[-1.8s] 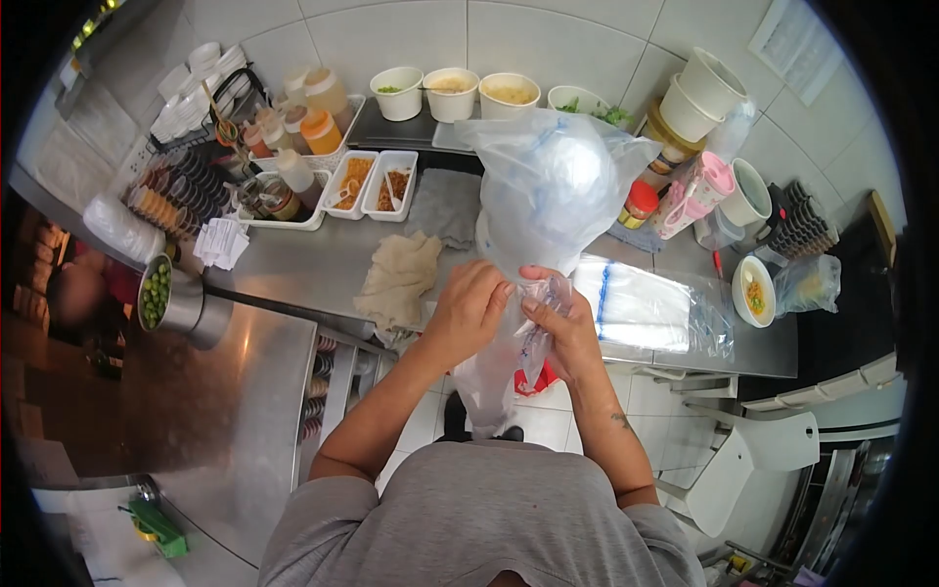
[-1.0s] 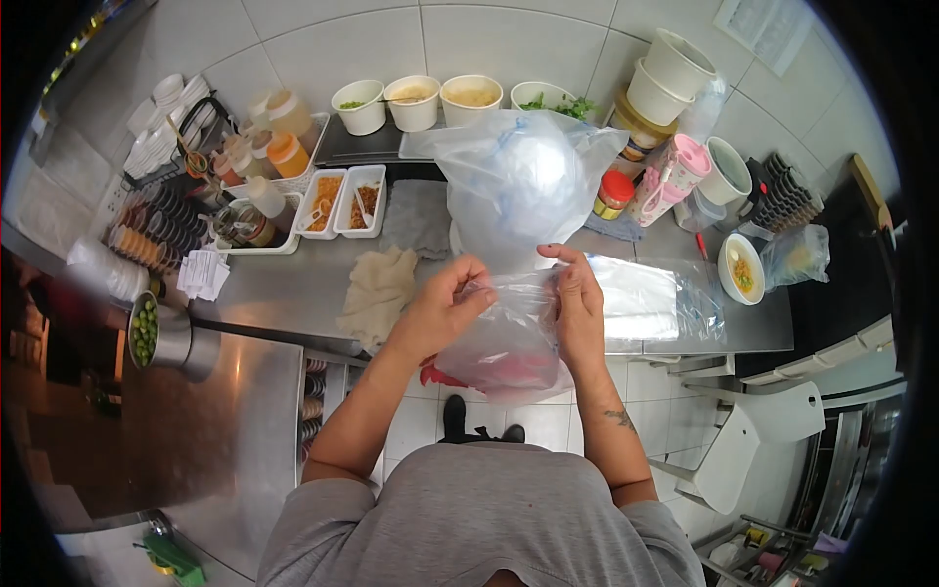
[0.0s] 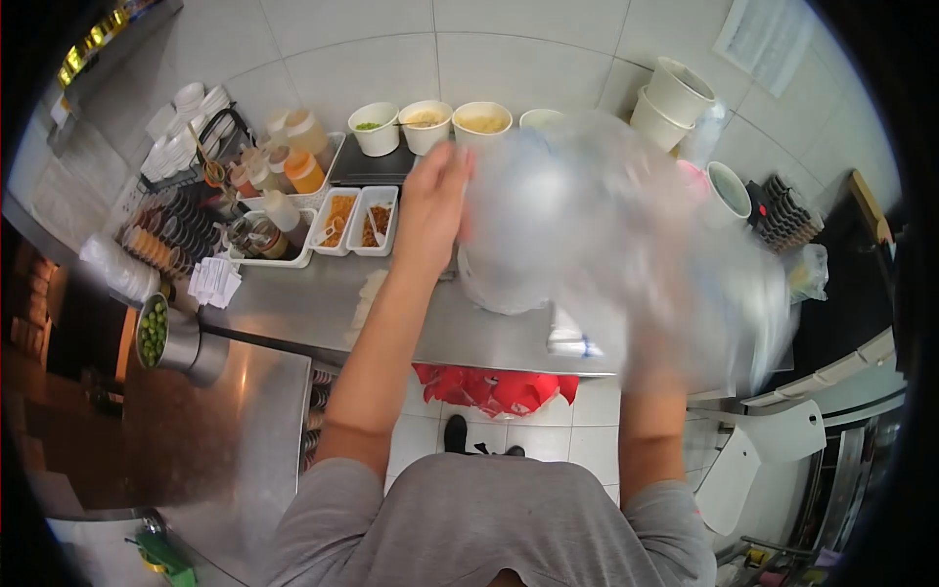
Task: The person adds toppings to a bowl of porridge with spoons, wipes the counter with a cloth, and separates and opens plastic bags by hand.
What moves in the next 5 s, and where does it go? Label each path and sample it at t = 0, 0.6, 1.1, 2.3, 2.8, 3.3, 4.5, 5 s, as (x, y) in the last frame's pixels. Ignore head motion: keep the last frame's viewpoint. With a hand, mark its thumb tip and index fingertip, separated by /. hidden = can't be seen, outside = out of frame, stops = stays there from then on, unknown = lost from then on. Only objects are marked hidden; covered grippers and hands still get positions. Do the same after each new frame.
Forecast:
stack of flat plastic bags with blue print: (584, 332) (584, 332) (610, 335) (609, 349) (603, 350) (597, 337) (617, 325) (601, 302)
clear plastic bag: (631, 242) (518, 217) (519, 200) stops
left hand: (469, 154)/(480, 173) (467, 238)/(465, 235) (560, 314)/(551, 297) (546, 310)/(544, 310) (542, 313)/(536, 317) (516, 309)/(519, 302) (574, 314)/(571, 300) (598, 328)/(605, 321)
right hand: (624, 187)/(606, 170) (542, 253)/(538, 248) (590, 296)/(594, 295) (589, 399)/(573, 379) (585, 398)/(570, 375) (586, 375)/(577, 352) (646, 329)/(653, 328) (643, 325)/(670, 297)

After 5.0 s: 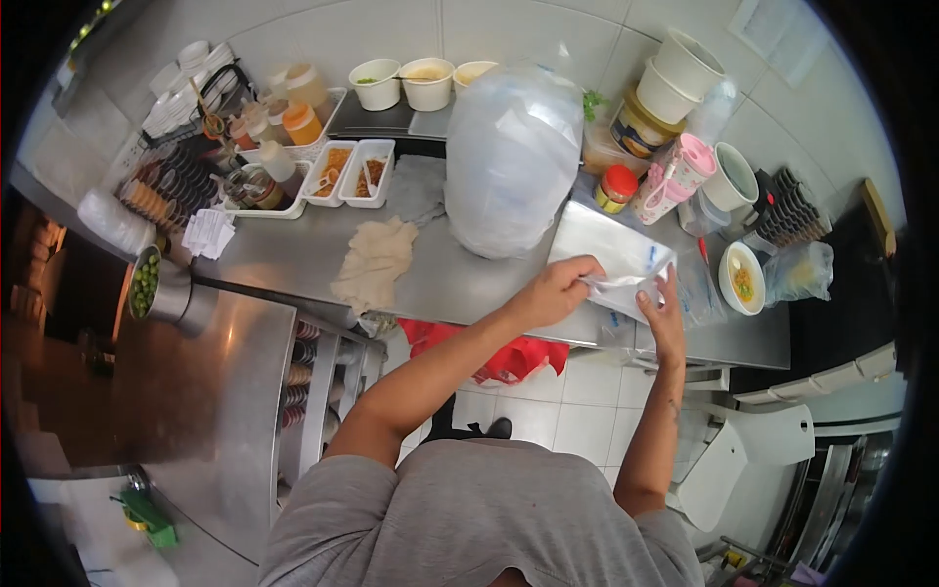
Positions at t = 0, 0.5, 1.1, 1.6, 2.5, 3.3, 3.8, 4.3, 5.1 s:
clear plastic bag: (624, 285) (588, 290) (466, 262) (524, 294) (572, 126) (504, 201) (489, 181) (470, 159) (470, 159)
clear plastic bag: hidden hidden hidden hidden hidden (524, 342) (516, 339) (513, 337) (430, 304)
left hand: (588, 289)/(596, 283) (440, 241)/(427, 228) (454, 250)/(448, 255) (497, 231)/(492, 226) (499, 91)/(500, 81) (468, 220)/(474, 223) (433, 216)/(426, 197) (509, 292)/(500, 286) (366, 215)/(376, 218)
right hand: (637, 295)/(668, 271) (678, 258)/(673, 249) (512, 257)/(510, 238) (514, 254)/(510, 225) (604, 88)/(593, 76) (543, 241)/(541, 231) (523, 253)/(522, 243) (553, 261)/(549, 230) (546, 322)/(532, 307)

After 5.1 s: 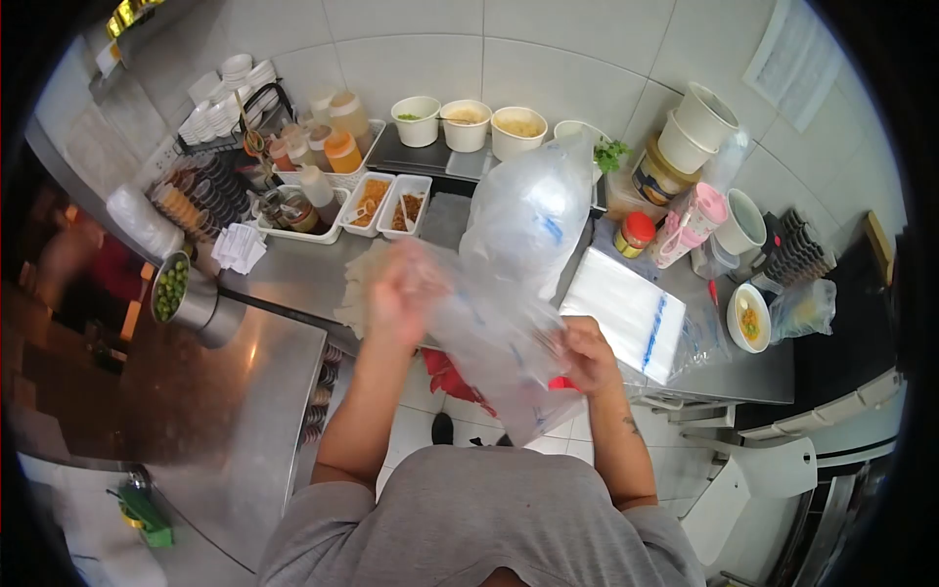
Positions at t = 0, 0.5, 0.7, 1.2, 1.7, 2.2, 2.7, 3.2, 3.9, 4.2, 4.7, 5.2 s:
clear plastic bag: (491, 338) (563, 209) (536, 214) (530, 199) stops
bunch of clear plastic bags: hidden hidden hidden hidden hidden (641, 307) (672, 295) (623, 314) (586, 352) (580, 331) (583, 331) (563, 354)
left hand: (419, 251)/(429, 255) (467, 228)/(476, 224) (473, 252)/(480, 255) (474, 233)/(477, 235) (600, 284)/(601, 277) (611, 288)/(622, 263) (697, 257)/(688, 241) (638, 234)/(622, 241) (586, 279)/(571, 289) (577, 255)/(569, 259) (519, 240)/(522, 248) (537, 259)/(534, 262)
right hand: (574, 358)/(563, 344) (577, 175)/(564, 168) (549, 270)/(548, 257) (558, 254)/(553, 251) (596, 330)/(615, 309) (667, 304)/(676, 291) (695, 273)/(695, 254) (658, 252)/(665, 230) (600, 288)/(602, 268) (610, 281)/(607, 253) (605, 279)/(606, 275) (559, 302)/(561, 288)

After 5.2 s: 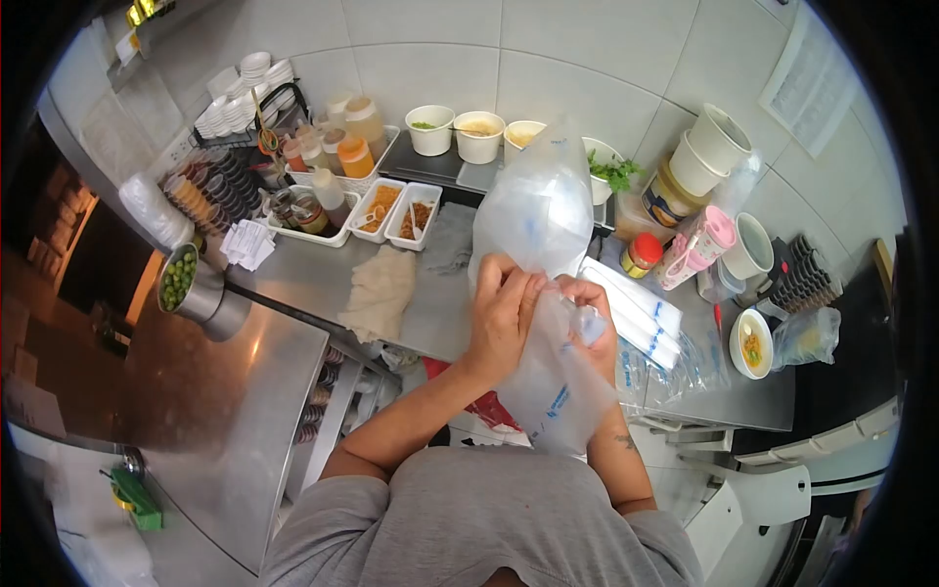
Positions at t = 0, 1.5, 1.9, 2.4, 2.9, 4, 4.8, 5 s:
bunch of clear plastic bags: (558, 374) (592, 386) (573, 396) (515, 393) (522, 389) (657, 386) (746, 376) (748, 388)
left hand: (538, 278)/(535, 281) (483, 240)/(483, 247) (488, 256)/(485, 262) (470, 303)/(468, 285) (523, 348)/(519, 333) (672, 325)/(666, 326) (765, 304)/(764, 314) (757, 370)/(749, 374)
right hand: (557, 323)/(561, 308) (559, 265)/(562, 248) (561, 270)/(560, 265) (563, 309)/(555, 311) (585, 313)/(561, 317) (681, 334)/(678, 325) (755, 375)/(742, 357) (776, 359)/(766, 343)

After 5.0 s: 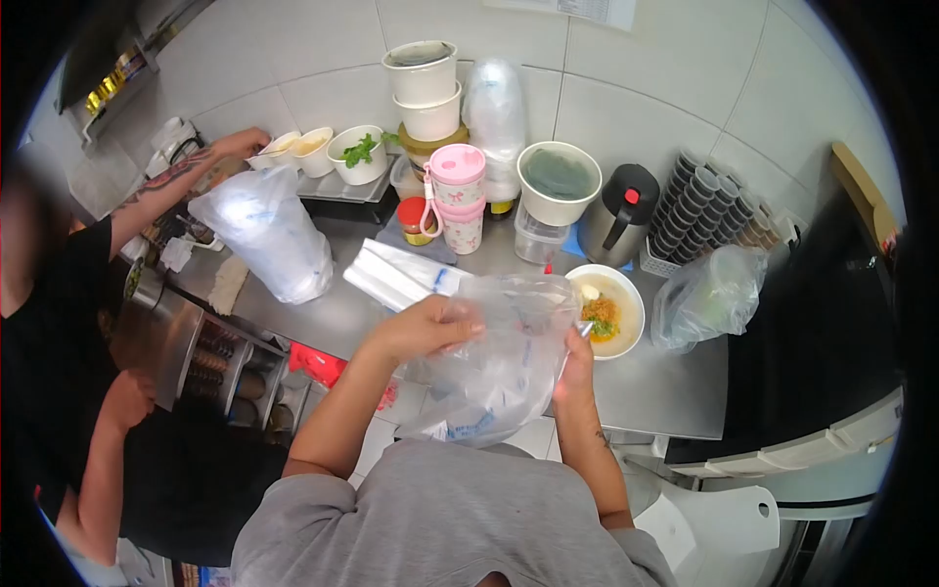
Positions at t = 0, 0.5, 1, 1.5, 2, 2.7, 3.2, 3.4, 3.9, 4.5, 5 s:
bunch of clear plastic bags: (484, 360) (412, 337) (336, 302) (376, 352) (373, 347) (392, 355) (316, 338) (316, 341) (256, 291) (321, 299) (388, 341)
clear plastic bag: hidden hidden (239, 229) (287, 253) (285, 246) (269, 222) (269, 222) (269, 222) (269, 222) hidden hidden
clear plastic bag: hidden hidden hidden hidden hidden hidden hidden hidden hidden (227, 246) (288, 247)
left hand: (480, 331)/(477, 338) (331, 249)/(346, 256) (207, 210)/(213, 210) (258, 202)/(258, 203) (242, 280)/(250, 285) (391, 288)/(388, 293) (247, 263)/(257, 270) (261, 271)/(266, 282) (196, 240)/(202, 259) (247, 252)/(259, 261) (294, 264)/(293, 266)
right hand: (563, 320)/(555, 300) (481, 277)/(463, 271) (276, 167)/(282, 168) (328, 253)/(334, 251) (359, 243)/(355, 245) (394, 296)/(397, 277) (391, 320)/(376, 313) (330, 289)/(330, 284) (320, 283)/(320, 271) (281, 192)/(285, 187) (331, 242)/(336, 239)

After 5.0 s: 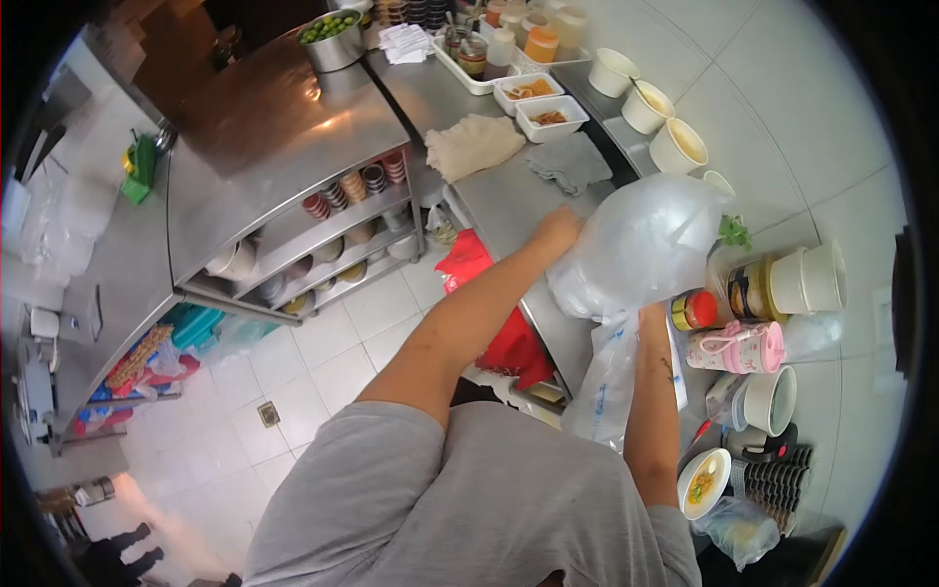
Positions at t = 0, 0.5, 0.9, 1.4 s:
bunch of clear plastic bags: (605, 389) (578, 380) (535, 332) (515, 292)
clear plastic bag: (638, 247) (641, 242) (655, 210) (655, 210)
left hand: (578, 221)/(568, 214) (562, 253)/(569, 233) (582, 192)/(595, 182) (492, 157)/(498, 142)
right hand: (642, 260)/(638, 251) (627, 277)/(618, 273) (627, 274)/(618, 267) (628, 267)/(613, 268)

